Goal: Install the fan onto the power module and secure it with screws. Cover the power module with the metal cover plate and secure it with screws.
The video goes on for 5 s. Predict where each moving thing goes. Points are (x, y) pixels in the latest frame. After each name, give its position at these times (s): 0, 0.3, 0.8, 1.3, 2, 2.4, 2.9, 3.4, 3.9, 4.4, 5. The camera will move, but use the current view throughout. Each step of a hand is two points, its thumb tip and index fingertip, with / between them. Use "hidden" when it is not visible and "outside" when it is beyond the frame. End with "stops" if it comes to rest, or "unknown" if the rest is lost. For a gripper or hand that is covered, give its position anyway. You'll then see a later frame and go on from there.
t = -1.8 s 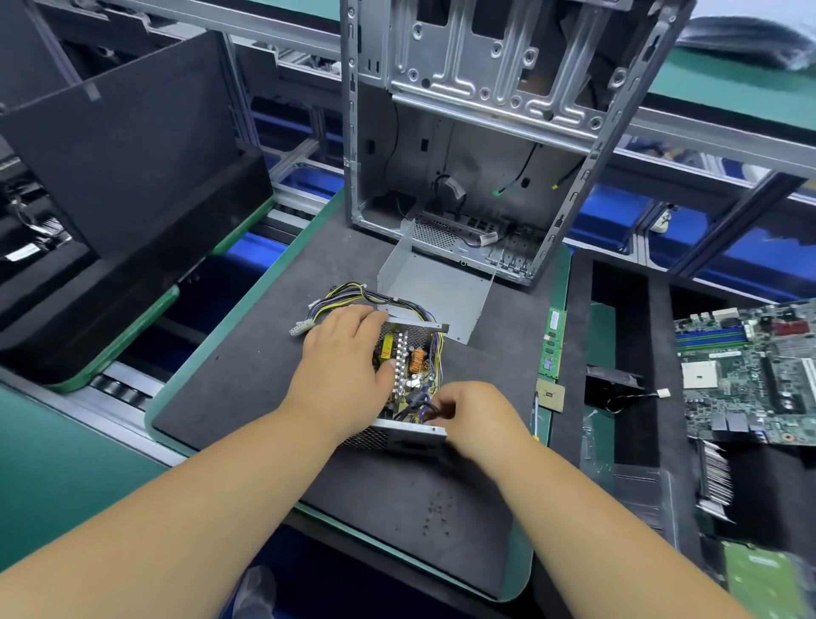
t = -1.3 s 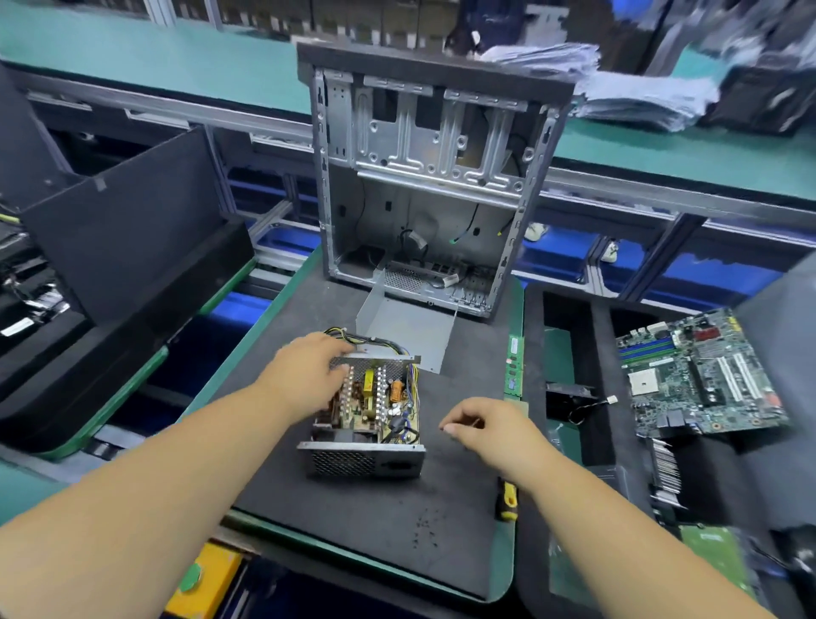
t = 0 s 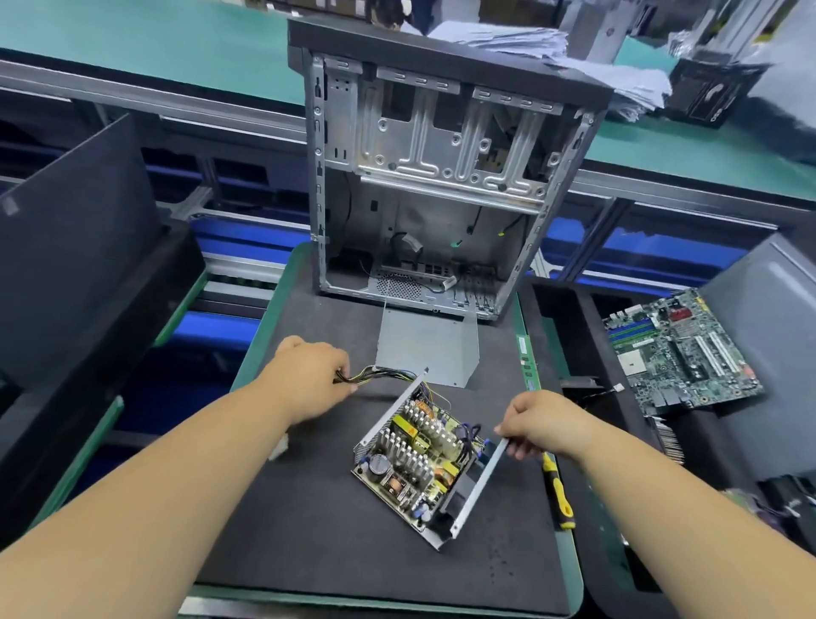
power supply module with cables: (427, 462) (437, 454) (441, 448) (438, 455) stops
gray U-shaped metal cover plate: (427, 345) (427, 345) (427, 345) (428, 343) (428, 288) (434, 247) (473, 263) (508, 298) (490, 326) (471, 397) (455, 409)
left hand: (357, 380)/(343, 377) (347, 394)/(325, 395) (358, 410)/(321, 414) (395, 327)/(377, 323) (352, 291)/(370, 285) (377, 302)/(392, 296) (400, 322)/(425, 316) (423, 339)/(451, 330) (377, 328)/(393, 326) (382, 377)/(384, 366) (403, 403)/(401, 364)
right hand: (500, 430)/(510, 435) (500, 399)/(504, 407) (491, 382)/(496, 388) (475, 339)/(472, 354) (521, 276)/(500, 269) (554, 261)/(533, 250) (575, 254)/(520, 279) (606, 275)/(495, 285) (526, 328)/(512, 257) (481, 459)/(428, 325) (459, 476)/(412, 337)

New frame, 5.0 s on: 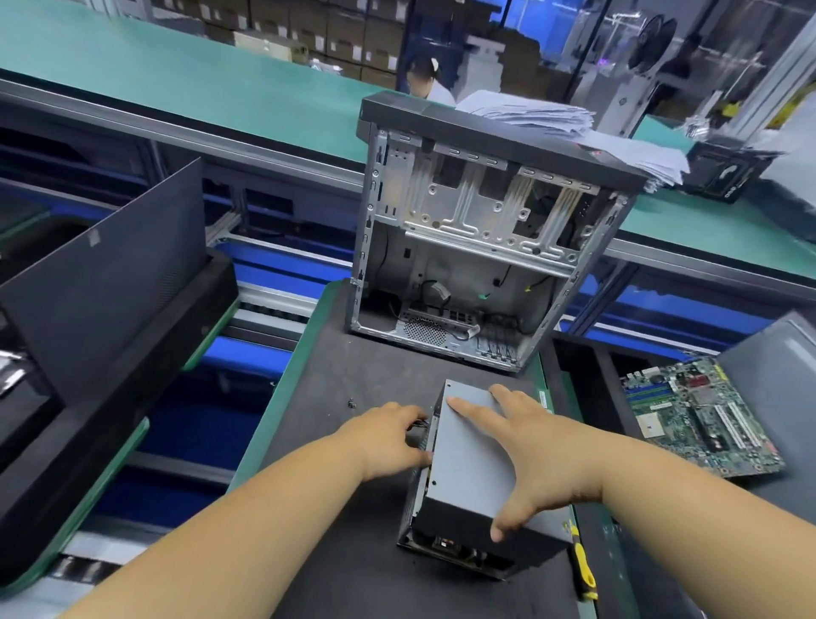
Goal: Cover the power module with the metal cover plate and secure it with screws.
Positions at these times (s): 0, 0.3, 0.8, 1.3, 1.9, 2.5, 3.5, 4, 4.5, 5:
power supply module with cables: (456, 523) (456, 523) (456, 523) (456, 523) (461, 501) (454, 498) (473, 435) (470, 431) stops
gray U-shaped metal cover plate: (491, 466) (484, 478) (470, 489) (472, 491) (468, 488) (462, 486) (480, 427) (475, 423) (475, 422) (468, 423)
left hand: (432, 452)/(429, 411) (431, 452)/(430, 411) (436, 456)/(427, 419) (435, 462)/(428, 421) (435, 429)/(434, 425) (446, 437)/(430, 444) (437, 373)/(436, 378) (438, 379)/(449, 371) (444, 375)/(453, 369) (416, 402)/(424, 403)
right hand: (495, 536)/(452, 390) (485, 549)/(445, 405) (468, 558)/(437, 421) (467, 562)/(444, 421) (521, 452)/(529, 461) (513, 448)/(514, 453) (537, 395)/(527, 390) (520, 396)/(510, 386) (449, 441)/(474, 357) (448, 445)/(458, 364)

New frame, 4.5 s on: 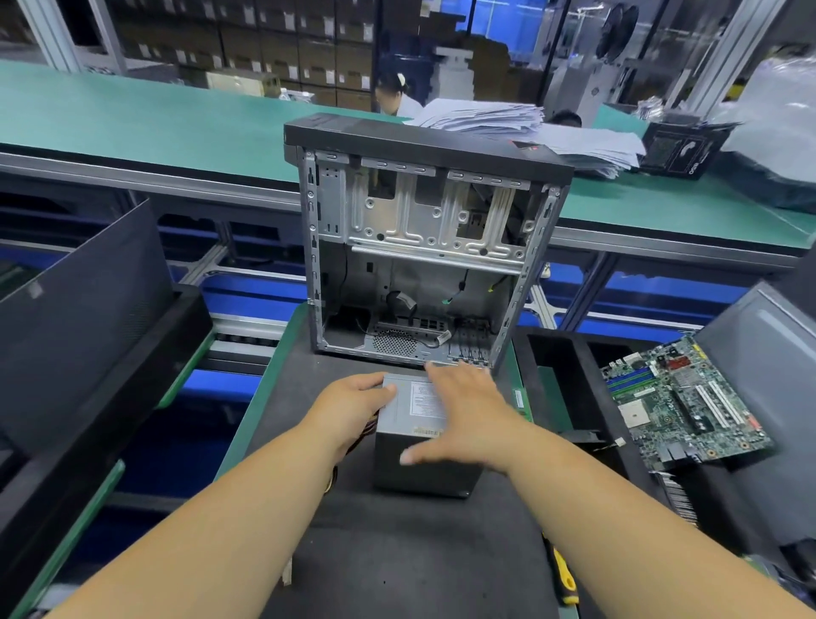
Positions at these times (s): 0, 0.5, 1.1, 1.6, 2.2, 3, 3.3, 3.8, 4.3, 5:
power supply module with cables: (428, 440) (425, 441) (437, 419) (461, 416) (452, 441) (461, 474) stops
gray U-shaped metal cover plate: (430, 431) (425, 433) (437, 419) (462, 413) (453, 442) (467, 468) stops
left hand: (395, 387)/(406, 380) (369, 418)/(376, 417) (355, 390)/(351, 400) (417, 413)/(417, 421) (445, 418)/(413, 400) (482, 488)/(465, 406) (475, 450)/(455, 402) (410, 426)/(421, 411) (423, 425)/(421, 406) (451, 495)/(427, 411)
right hand: (399, 455)/(428, 365) (405, 458)/(414, 374) (442, 396)/(455, 389) (501, 397)/(487, 393) (535, 407)/(525, 408) (512, 407)/(500, 414) (499, 425)/(488, 417) (498, 425)/(491, 418) (497, 417)/(487, 413) (497, 415)/(490, 413)

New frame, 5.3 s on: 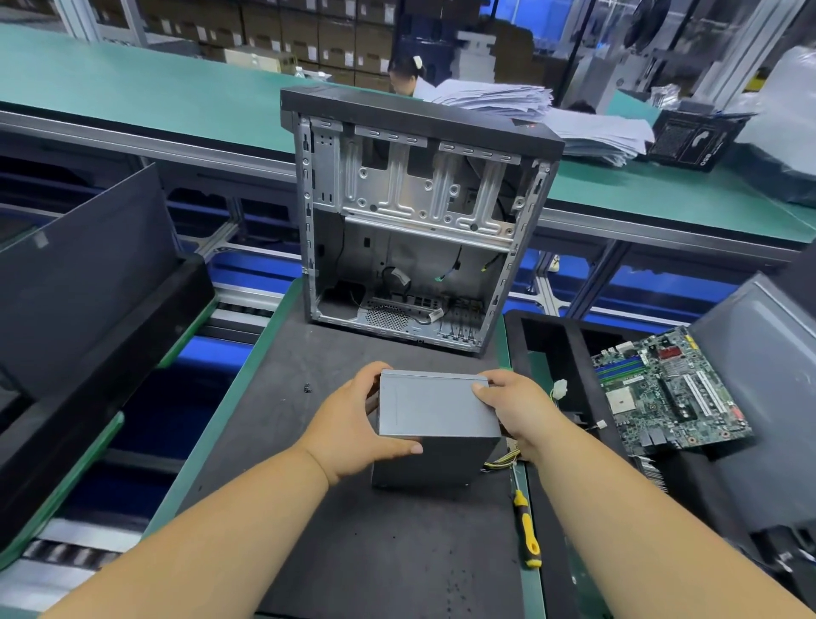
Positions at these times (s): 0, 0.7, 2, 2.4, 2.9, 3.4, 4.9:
power supply module with cables: (435, 434) (428, 429) (370, 410) (363, 433) (393, 449) (396, 451) (399, 460)
gray U-shaped metal cover plate: (436, 429) (435, 421) (380, 402) (379, 418) (399, 426) (400, 434) (401, 446)
left hand: (420, 453)/(402, 377) (413, 454)/(389, 366) (383, 420)/(362, 345) (340, 392)/(327, 398) (367, 421)/(356, 435) (388, 400)/(384, 429) (372, 428)/(374, 447)
right hand: (476, 386)/(468, 384) (473, 386)/(482, 366) (409, 409)/(372, 338) (443, 368)/(449, 356) (436, 432)/(428, 443) (419, 423)/(417, 435) (424, 446)/(426, 453)

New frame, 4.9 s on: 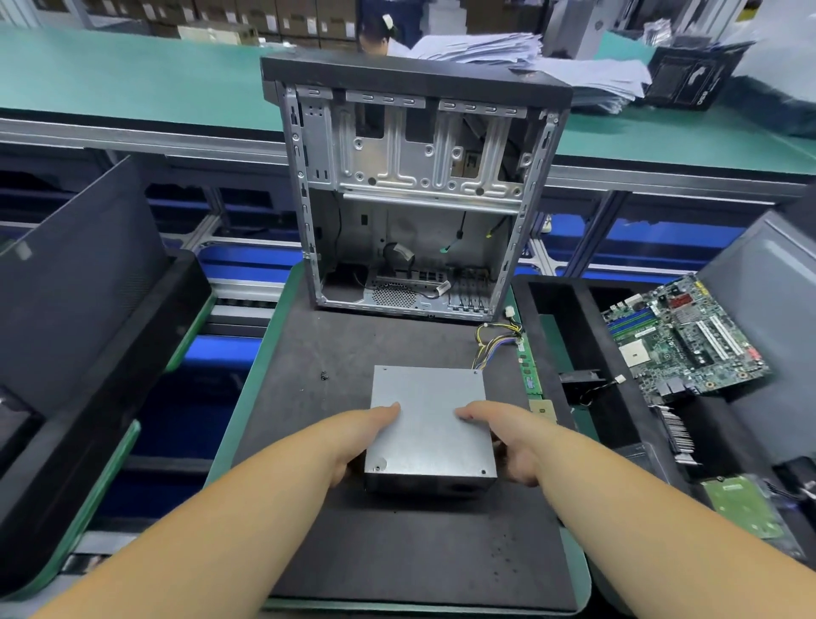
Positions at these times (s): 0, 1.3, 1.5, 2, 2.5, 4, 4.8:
power supply module with cables: (430, 437) (425, 441) (423, 440) (420, 424) (425, 413) (465, 442) (434, 417)
gray U-shaped metal cover plate: (430, 422) (423, 422) (422, 422) (422, 402) (426, 385) (469, 410) (434, 389)
left hand: (400, 408)/(403, 427) (386, 511)/(369, 380) (387, 504)/(367, 379) (388, 462)/(344, 363) (408, 420)/(371, 318) (468, 458)/(434, 339) (422, 425)/(400, 335)
right hand: (453, 420)/(455, 427) (399, 489)/(371, 363) (402, 480)/(366, 367) (416, 444)/(385, 335) (437, 417)/(417, 322) (468, 443)/(414, 346) (449, 433)/(432, 325)

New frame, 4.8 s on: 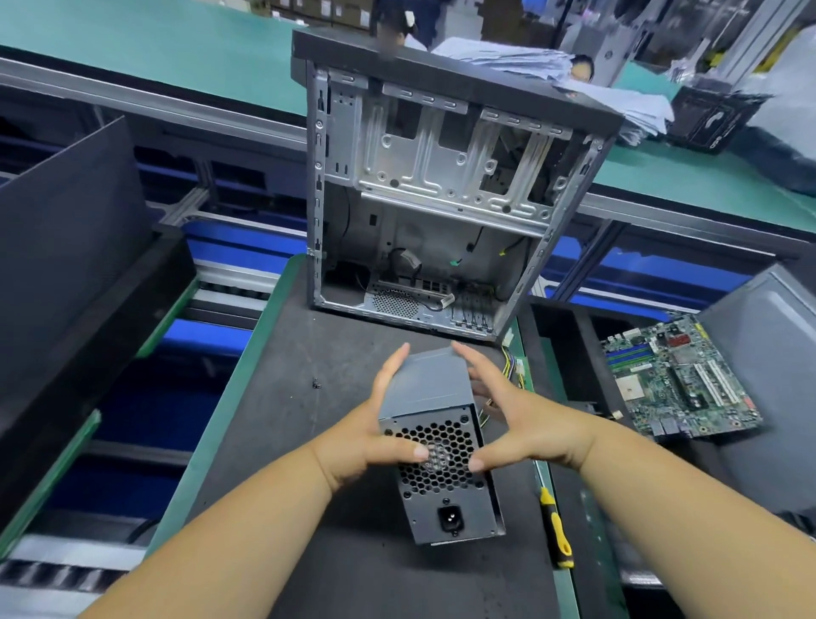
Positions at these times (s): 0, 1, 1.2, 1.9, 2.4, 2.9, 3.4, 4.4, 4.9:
power supply module with cables: (441, 449) (392, 450) (374, 446) (415, 460) (414, 464) (415, 469) (405, 461) (423, 457) (417, 450)
gray U-shaped metal cover plate: (445, 419) (456, 436) (459, 430) (579, 420) (582, 434) (611, 440) (623, 446) (608, 434) (585, 420)
left hand: (430, 459)/(410, 353) (348, 376)/(373, 386) (318, 423)/(344, 432) (349, 436)/(363, 466) (386, 387)/(376, 356) (486, 404)/(502, 403) (483, 397)/(448, 380) (441, 379)/(419, 376) (360, 392)/(364, 390)
right hand: (460, 471)/(448, 348) (445, 428)/(432, 332) (436, 414)/(424, 317) (547, 408)/(552, 295) (553, 426)/(564, 304) (586, 425)/(606, 328) (598, 431)/(616, 338) (579, 421)/(600, 321) (556, 407)/(565, 302)

